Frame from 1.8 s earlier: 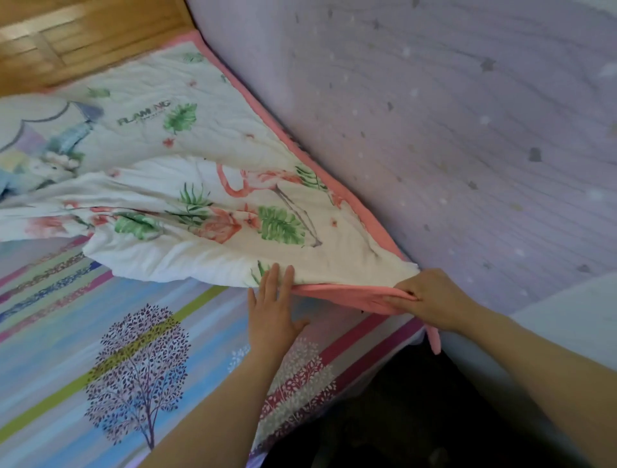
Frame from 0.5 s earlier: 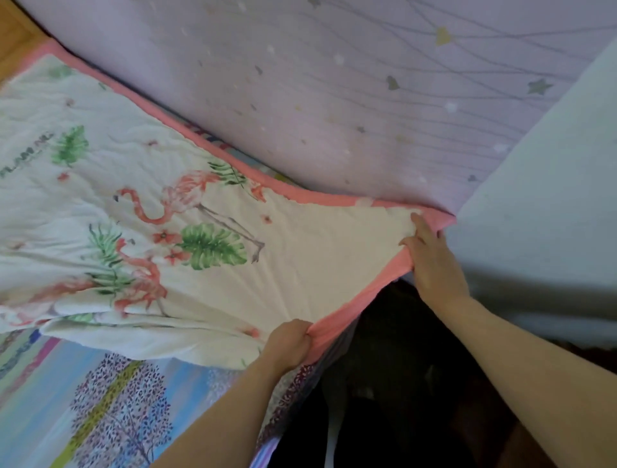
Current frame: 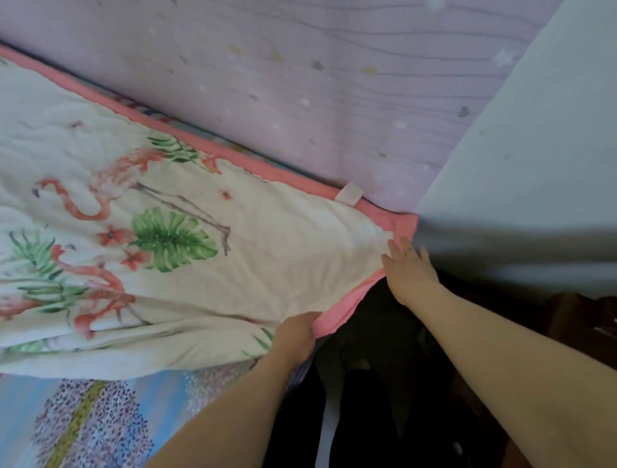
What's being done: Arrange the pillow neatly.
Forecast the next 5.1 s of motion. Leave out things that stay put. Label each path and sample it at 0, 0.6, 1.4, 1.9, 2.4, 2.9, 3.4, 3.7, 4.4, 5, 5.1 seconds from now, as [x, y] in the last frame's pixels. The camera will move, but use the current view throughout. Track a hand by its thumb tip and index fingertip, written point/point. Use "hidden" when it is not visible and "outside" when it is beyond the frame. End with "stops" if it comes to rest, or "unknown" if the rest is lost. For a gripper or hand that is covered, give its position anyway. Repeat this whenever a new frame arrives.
white flamingo-print quilt with pink trim: [145, 232] [88, 232] [88, 232] [112, 230] [113, 219] [87, 216] [96, 207] [91, 202] [69, 193] [78, 198] [82, 200]
left hand: [323, 327]/[325, 315] [211, 283]/[222, 280] [164, 190]/[166, 184] [176, 197]/[174, 185] [192, 187]/[188, 169] [132, 180]/[122, 165] [134, 164]/[121, 150] [118, 153]/[114, 145] [120, 161]/[96, 139] [130, 160]/[107, 138] [127, 157]/[106, 139]
right hand: [402, 277]/[384, 248] [290, 243]/[278, 240] [198, 163]/[203, 164] [201, 155]/[209, 151] [209, 145]/[204, 144] [138, 130]/[136, 124] [157, 112]/[157, 112] [146, 115]/[138, 112] [118, 115]/[117, 115] [134, 129]/[122, 118] [139, 133]/[126, 122]

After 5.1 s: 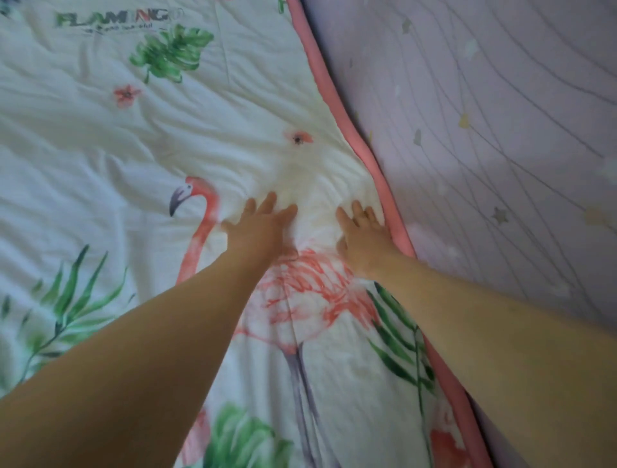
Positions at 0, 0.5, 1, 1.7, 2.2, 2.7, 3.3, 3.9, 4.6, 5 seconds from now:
white flamingo-print quilt with pink trim: [193, 212] [177, 279] [149, 328] [149, 328] [149, 328] [149, 328] [106, 327] [56, 340] [90, 306] [107, 309]
left hand: [295, 252]/[297, 202] [310, 420]/[317, 368] outside outside outside outside outside outside outside outside
right hand: [344, 238]/[340, 204] [404, 403]/[392, 347] outside outside outside outside outside outside outside outside

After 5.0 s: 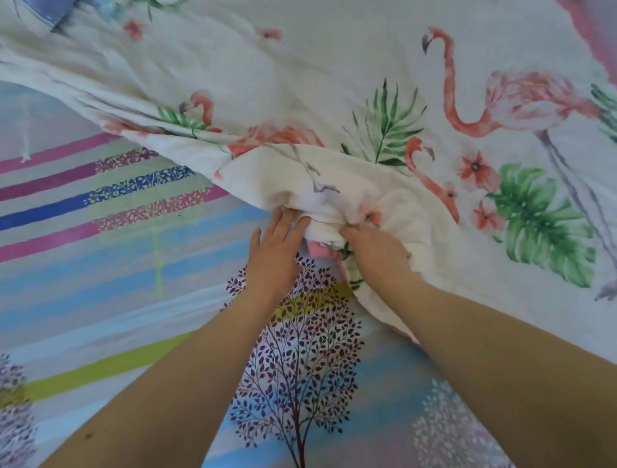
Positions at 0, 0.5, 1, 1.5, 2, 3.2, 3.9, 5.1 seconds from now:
white flamingo-print quilt with pink trim: [357, 145] [358, 137] [360, 106] [357, 78] [343, 38] [307, 111] [290, 104] [254, 135]
left hand: [300, 263]/[304, 213] [328, 268]/[304, 216] [320, 260]/[330, 266] [267, 398]/[272, 415] outside outside outside outside
right hand: [359, 241]/[344, 225] [349, 238]/[360, 254] [353, 274]/[378, 307] outside/[311, 380] outside outside unknown

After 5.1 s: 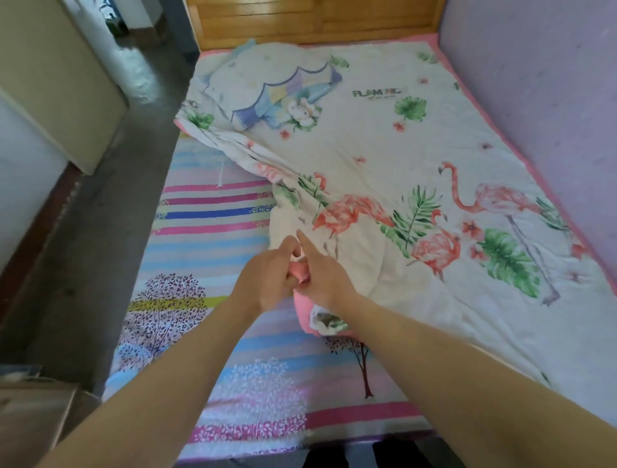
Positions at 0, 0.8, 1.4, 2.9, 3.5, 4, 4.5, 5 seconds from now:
white flamingo-print quilt with pink trim: [376, 183] [371, 195] [291, 230] [154, 311] [199, 304] [271, 323] [302, 333] [314, 332]
left hand: [289, 271]/[292, 254] [260, 299]/[262, 297] [66, 370]/[87, 355] outside outside/[71, 450] [218, 456]/[230, 440] [251, 445]/[252, 444] outside/[278, 467]
right hand: [297, 280]/[296, 235] [271, 279]/[271, 283] [207, 369]/[214, 360] outside outside outside/[263, 445] [303, 446]/[296, 440] outside/[320, 456]

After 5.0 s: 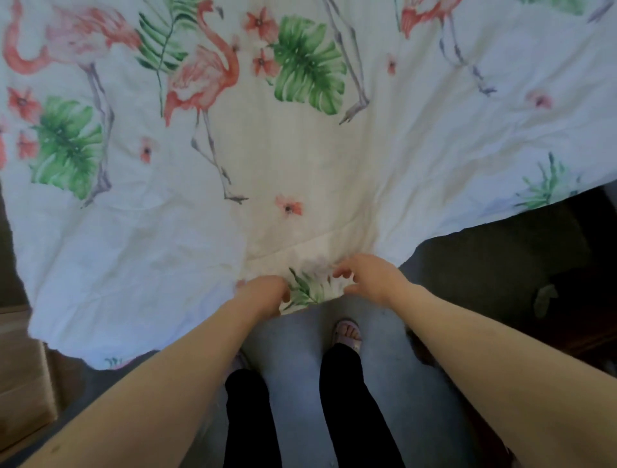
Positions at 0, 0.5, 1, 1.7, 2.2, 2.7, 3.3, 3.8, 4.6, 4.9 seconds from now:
white flamingo-print quilt with pink trim: [289, 125] [356, 82] [395, 90] [425, 67] [452, 76] [467, 69] [515, 44] [515, 44] [566, 25] outside
left hand: [273, 310]/[286, 297] [395, 222]/[394, 207] [431, 209]/[425, 210] [460, 181]/[478, 159] [469, 190]/[504, 156] [474, 199]/[516, 156] [535, 160]/[561, 121] [548, 171]/[614, 134] [542, 172]/[576, 139] [546, 146]/[562, 140]
right hand: [344, 288]/[332, 273] [457, 249]/[458, 224] [459, 205]/[455, 214] [495, 216]/[506, 216] [496, 209]/[494, 212] [519, 241]/[519, 252] [583, 177]/outside [592, 182]/[561, 188] [593, 220]/[577, 241] [563, 194]/[567, 193]

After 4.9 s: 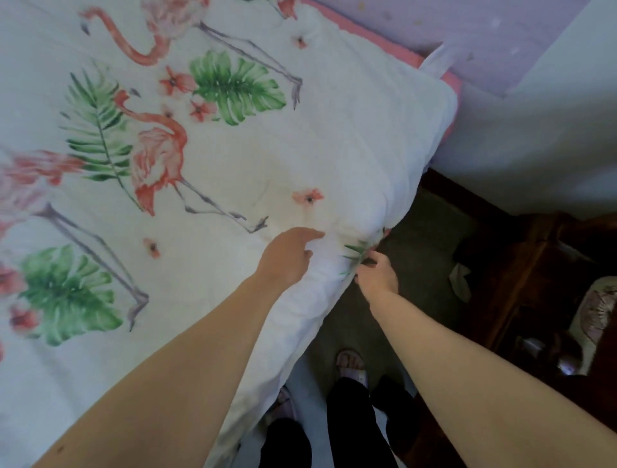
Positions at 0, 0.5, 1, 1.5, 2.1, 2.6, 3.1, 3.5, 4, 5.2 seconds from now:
white flamingo-print quilt with pink trim: [174, 174] [27, 212] stops
left hand: [306, 245]/[319, 227] [140, 386]/[152, 379] outside unknown
right hand: [357, 264]/[366, 251] [217, 371]/[205, 363] outside unknown

